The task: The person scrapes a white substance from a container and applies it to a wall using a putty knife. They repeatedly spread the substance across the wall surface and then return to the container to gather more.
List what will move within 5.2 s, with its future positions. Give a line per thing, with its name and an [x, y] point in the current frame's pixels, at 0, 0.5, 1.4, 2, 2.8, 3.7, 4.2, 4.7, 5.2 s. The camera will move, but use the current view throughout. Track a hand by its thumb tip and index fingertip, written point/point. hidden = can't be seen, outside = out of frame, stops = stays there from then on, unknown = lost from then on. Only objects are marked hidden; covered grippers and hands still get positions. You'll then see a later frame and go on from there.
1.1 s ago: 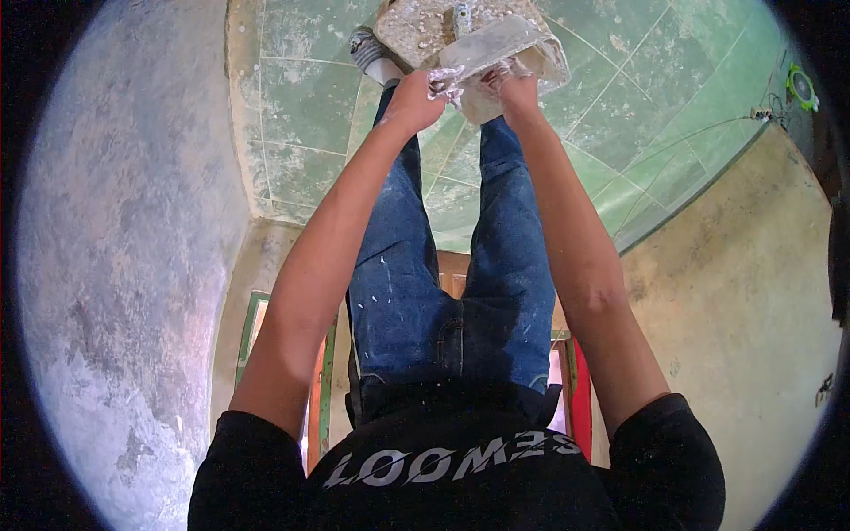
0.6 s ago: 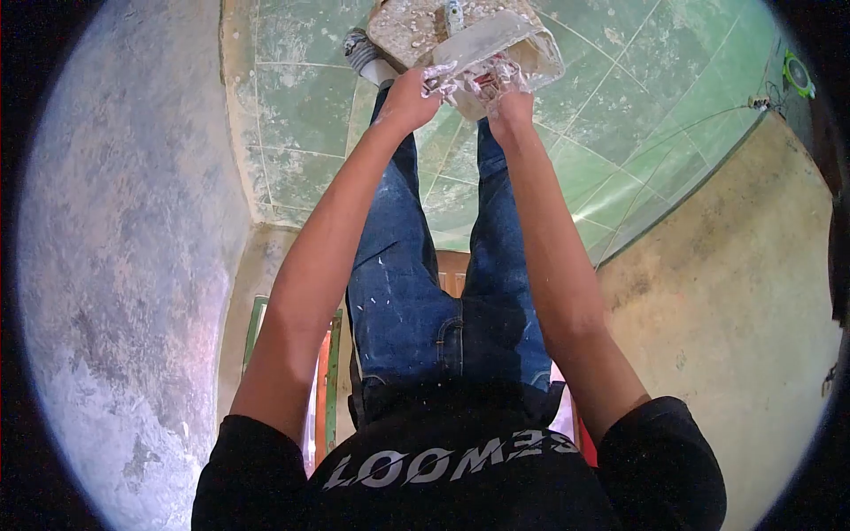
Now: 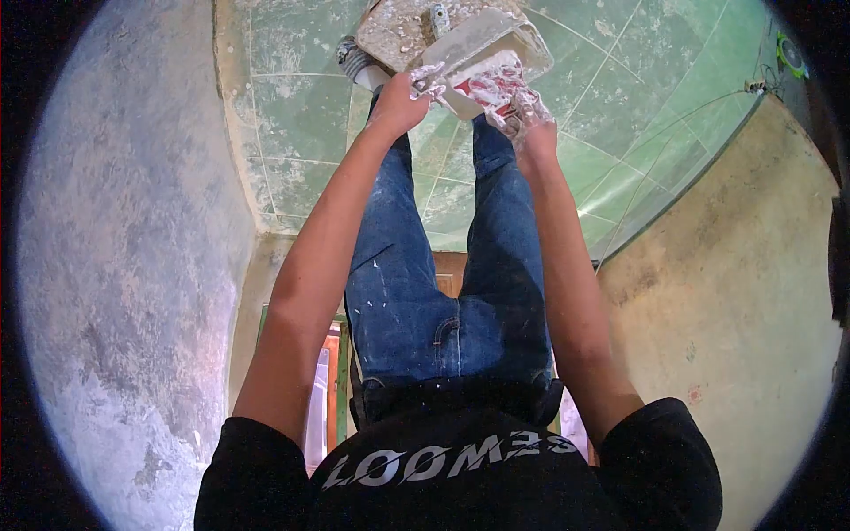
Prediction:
red-handled putty knife: [494, 85] [499, 66] [495, 54] [497, 43] [504, 43] [478, 51] [471, 43] [469, 46] [484, 55]
left hand: [433, 92]/[427, 76] [433, 94]/[428, 80] [433, 95]/[429, 81] [445, 91]/[438, 79] [452, 93]/[447, 77] [434, 95]/[436, 83] [431, 91]/[432, 78] stops
right hand: [518, 97]/[511, 86] [506, 76]/[509, 61] [489, 47]/[498, 45] [495, 38]/[492, 27] [515, 51]/[523, 50] [473, 63]/[479, 59] [470, 48]/[478, 43] [472, 48]/[474, 40] [492, 62]/[486, 48]

